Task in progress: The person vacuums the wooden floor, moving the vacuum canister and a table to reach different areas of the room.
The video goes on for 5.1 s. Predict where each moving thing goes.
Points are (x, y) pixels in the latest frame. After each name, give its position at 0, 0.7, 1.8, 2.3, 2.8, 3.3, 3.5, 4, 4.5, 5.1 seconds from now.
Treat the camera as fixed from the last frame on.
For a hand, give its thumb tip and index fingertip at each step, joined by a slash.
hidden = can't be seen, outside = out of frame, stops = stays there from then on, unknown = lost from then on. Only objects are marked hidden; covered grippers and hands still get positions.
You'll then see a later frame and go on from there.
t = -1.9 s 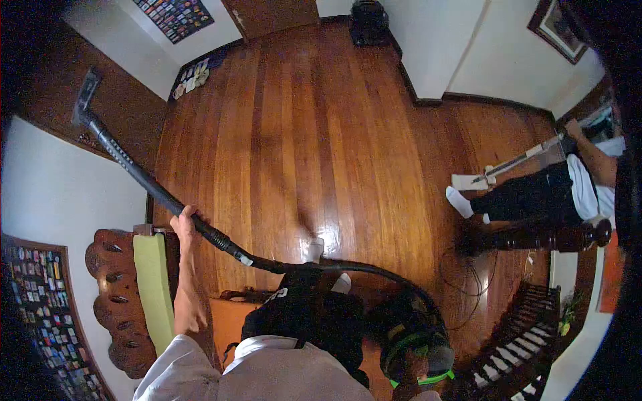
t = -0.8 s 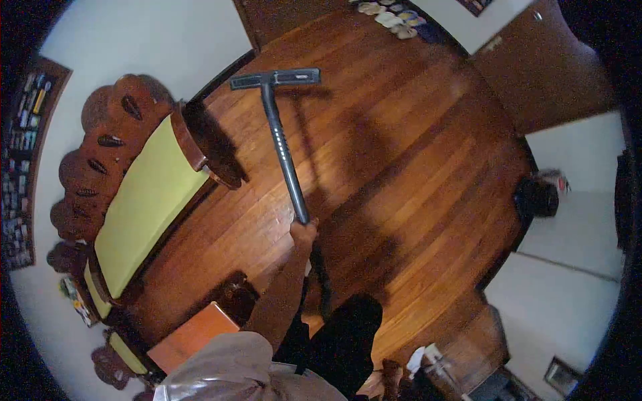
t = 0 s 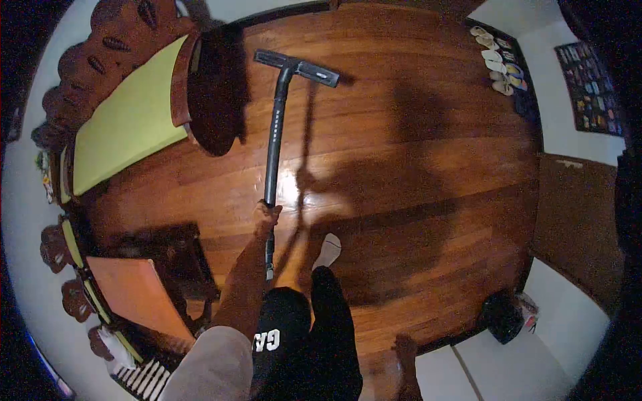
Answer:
black vacuum wand with floor nozzle: (273, 160) (307, 140) (314, 146) (310, 128) (295, 182) (264, 137) (255, 131) (262, 150) (254, 129) (265, 209)
left hand: (277, 203)/(270, 208) (304, 193)/(292, 195) (335, 206)/(319, 192) (331, 175)/(313, 165) (317, 252)/(302, 240) (281, 183)/(267, 174) (269, 172)/(258, 165) (275, 197)/(265, 189) (264, 172)/(255, 165) (276, 278)/(273, 273)
right hand: (396, 343)/(398, 334) (295, 146)/(304, 145) (300, 129)/(310, 111) (294, 104)/(300, 86) (306, 195)/(287, 188) (265, 131)/(256, 124) (260, 118)/(247, 114) (268, 140)/(255, 133) (260, 115)/(249, 112) (270, 216)/(259, 213)

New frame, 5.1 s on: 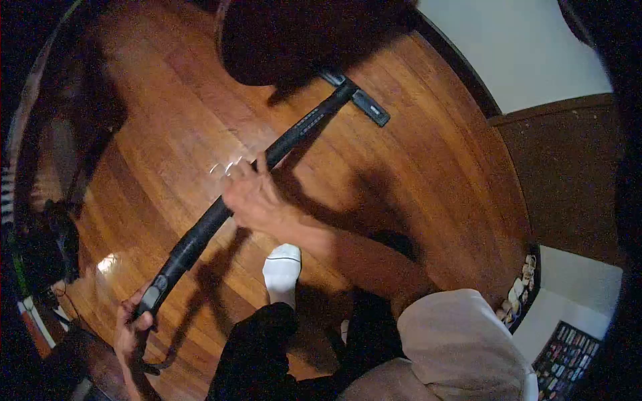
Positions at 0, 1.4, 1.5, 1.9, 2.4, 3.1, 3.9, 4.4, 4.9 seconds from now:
black vacuum wand with floor nozzle: (246, 185) (333, 172) (294, 201) (281, 208) (232, 226) (423, 146) (388, 237) (273, 255) (317, 268)
left hand: (147, 316)/(149, 284) (242, 289)/(226, 268) (198, 334)/(187, 320) (198, 355)/(184, 337) (157, 378)/(143, 361) (376, 222)/(366, 214) (245, 338)/(235, 309) (141, 382)/(123, 365) (154, 383)/(153, 374)
right hand: (236, 201)/(229, 179) (328, 162)/(328, 146) (281, 208)/(281, 204) (288, 211)/(277, 198) (207, 268)/(195, 250) (420, 137)/(420, 118) (391, 236)/(398, 217) (375, 209)/(375, 192) (391, 180)/(400, 177)

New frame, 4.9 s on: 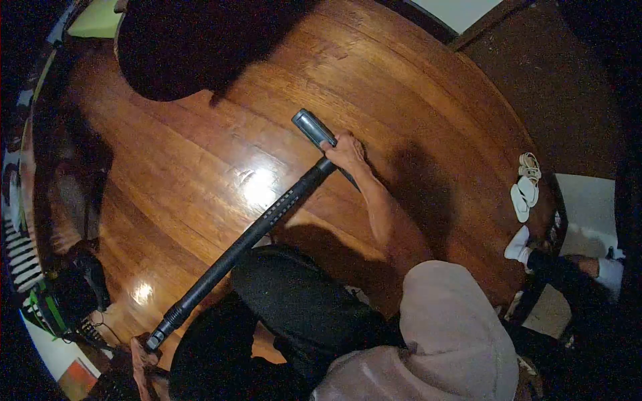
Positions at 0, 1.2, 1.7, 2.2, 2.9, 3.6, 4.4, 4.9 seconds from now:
black vacuum wand with floor nozzle: (249, 239) (252, 244) (253, 249) (252, 249) (259, 248) (200, 225) (179, 252) (183, 286)
left hand: (151, 341)/(155, 338) (182, 352)/(179, 346) (193, 338)/(190, 333) (187, 356)/(184, 351) (190, 350)/(184, 342) (151, 346)/(147, 341) (145, 368)/(143, 370) (159, 385)/(152, 375)
right hand: (322, 144)/(337, 138) (316, 143)/(325, 137) (315, 148)/(315, 141) (313, 150)/(317, 143) (302, 159)/(302, 130) (211, 206)/(206, 175) (161, 265)/(195, 237) (166, 289)/(202, 281)

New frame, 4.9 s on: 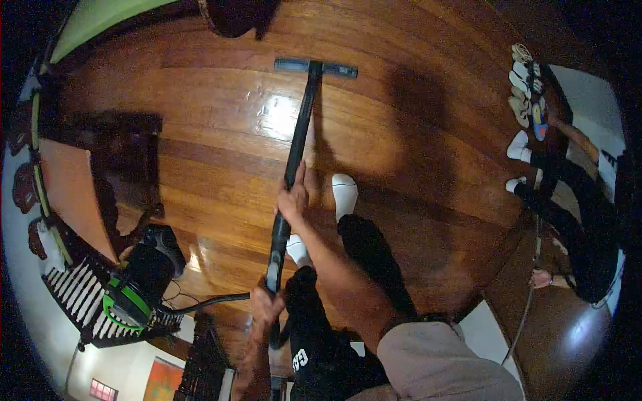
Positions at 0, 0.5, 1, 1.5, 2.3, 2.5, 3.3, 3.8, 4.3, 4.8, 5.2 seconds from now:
black vacuum wand with floor nozzle: (293, 170) (307, 191) (303, 204) (323, 189) (338, 177) (339, 162) (340, 161) (314, 173) (283, 228) (269, 218) (248, 172)
left hand: (282, 290)/(271, 284) (284, 282)/(282, 282) (286, 280)/(292, 278) (305, 263)/(305, 267) (325, 255)/(324, 244) (299, 233)/(297, 225) (267, 202)/(266, 195) (307, 218)/(295, 196) (273, 279)/(268, 260) (266, 273)/(255, 245) (242, 246)/(235, 217)
right hand: (280, 177)/(309, 159) (296, 200)/(294, 199) (288, 218)/(295, 222) (299, 213)/(315, 206) (319, 206)/(330, 201) (317, 205)/(318, 205) (313, 216)/(338, 205) (281, 260)/(302, 244) (262, 297)/(281, 283) (248, 287)/(266, 272) (220, 259)/(241, 241)

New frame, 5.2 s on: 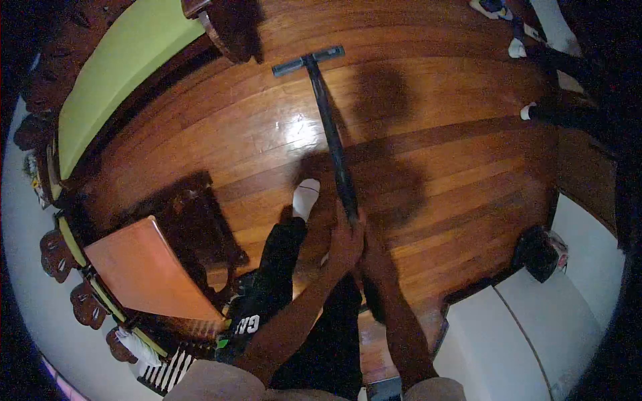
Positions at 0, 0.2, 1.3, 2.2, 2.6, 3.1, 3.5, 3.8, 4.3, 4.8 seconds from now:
black vacuum wand with floor nozzle: (334, 145) (316, 111) (369, 259) (415, 221) (443, 104) (455, 76) (444, 124) (471, 59) (464, 173) (467, 206)
left hand: (362, 214)/(340, 195) (346, 159)/(319, 146) (386, 328)/(370, 312) (421, 281)/(407, 260) (454, 160)/(439, 140) (474, 117)/(458, 93) (457, 199)/(441, 172) (480, 88)/(471, 70) (460, 223)/(453, 200) (451, 242)/(439, 225)
right hand: (347, 239)/(359, 211) (341, 182)/(343, 159) (373, 338)/(384, 320) (400, 296)/(412, 277) (442, 177)/(453, 165) (444, 146)/(454, 139) (440, 212)/(449, 200) (459, 101)/(468, 99) (438, 240)/(449, 228) (441, 257)/(444, 250)

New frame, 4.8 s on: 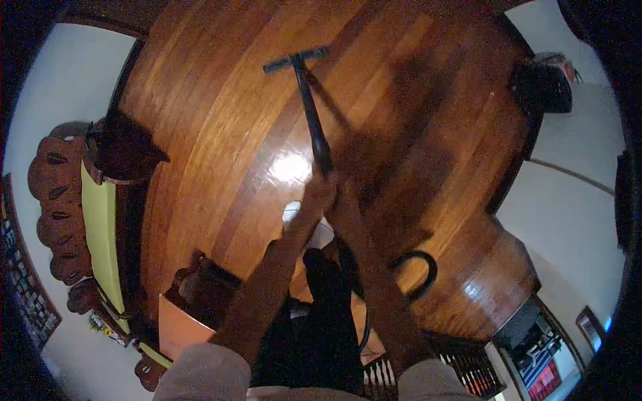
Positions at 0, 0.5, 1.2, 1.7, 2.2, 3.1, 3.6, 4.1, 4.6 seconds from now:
black vacuum wand with floor nozzle: (314, 125) (328, 227) (303, 220) (256, 204) (248, 229) (196, 220) (358, 281) (316, 213) (365, 223)
left hand: (336, 169)/(321, 162) (360, 294)/(338, 280) (355, 271)/(329, 262) (298, 224)/(288, 223) (290, 260)/(273, 257) (229, 234)/(223, 229) (403, 325)/(382, 316) (364, 240)/(344, 233) (416, 270)/(396, 259)
right hand: (322, 194)/(328, 183) (348, 314)/(356, 293) (349, 291)/(351, 268) (304, 255)/(303, 228) (306, 280)/(307, 258) (228, 264)/(227, 240) (404, 337)/(403, 320) (362, 263)/(360, 240) (413, 286)/(413, 265)

